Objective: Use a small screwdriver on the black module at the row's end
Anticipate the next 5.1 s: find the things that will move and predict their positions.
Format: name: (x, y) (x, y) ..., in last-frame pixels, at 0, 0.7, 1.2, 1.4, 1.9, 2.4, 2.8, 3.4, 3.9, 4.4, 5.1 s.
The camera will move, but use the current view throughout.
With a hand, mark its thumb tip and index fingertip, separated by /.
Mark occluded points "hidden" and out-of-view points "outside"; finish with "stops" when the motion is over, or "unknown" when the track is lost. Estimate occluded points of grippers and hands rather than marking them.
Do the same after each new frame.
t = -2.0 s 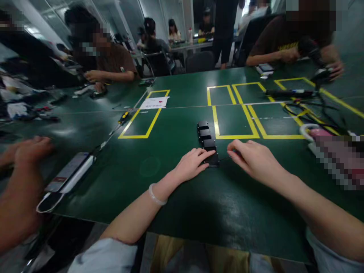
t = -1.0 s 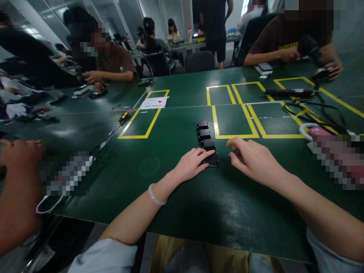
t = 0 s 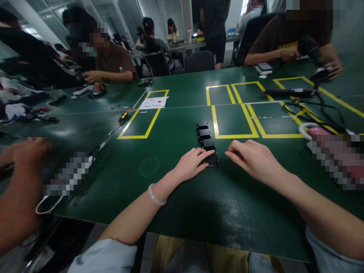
small screwdriver: (229, 156) (230, 157) (230, 159) (230, 159) (231, 156) (234, 149) (234, 152) (234, 152) (233, 152) (229, 151) (227, 150)
black rectangular module: (211, 160) (211, 160) (211, 160) (211, 160) (211, 160) (214, 163) (216, 166) stops
left hand: (207, 164)/(214, 151) (208, 164)/(215, 152) (208, 164)/(214, 152) (208, 164)/(214, 152) (208, 164)/(214, 151) (211, 168)/(217, 155) (212, 170)/(220, 158) stops
right hand: (228, 154)/(232, 156) (231, 157)/(230, 157) (235, 160)/(233, 161) (236, 161)/(233, 163) (236, 157)/(235, 157) (236, 147)/(239, 148) (235, 148)/(238, 149) (235, 149)/(236, 149) (230, 147)/(236, 148) (226, 145)/(229, 145) (219, 144)/(225, 147)

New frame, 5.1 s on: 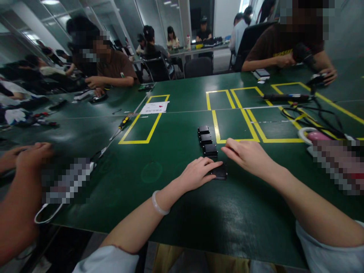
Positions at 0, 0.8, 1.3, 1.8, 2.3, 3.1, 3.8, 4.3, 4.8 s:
right hand: (222, 150)/(228, 152) (229, 147)/(230, 147) (231, 152)/(230, 153) (232, 152)/(227, 150) (233, 151)/(232, 150) (234, 154)/(231, 153) (233, 151)/(229, 151) (229, 149)/(233, 153) (230, 143)/(239, 146)

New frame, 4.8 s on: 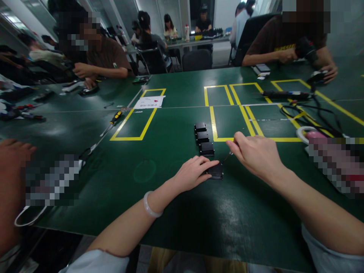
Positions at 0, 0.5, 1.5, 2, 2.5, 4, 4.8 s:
right hand: (228, 143)/(237, 145) (228, 142)/(238, 147) (224, 147)/(229, 149) (227, 148)/(232, 152) (229, 152)/(221, 150) (228, 151)/(224, 147) (229, 152)/(226, 148)

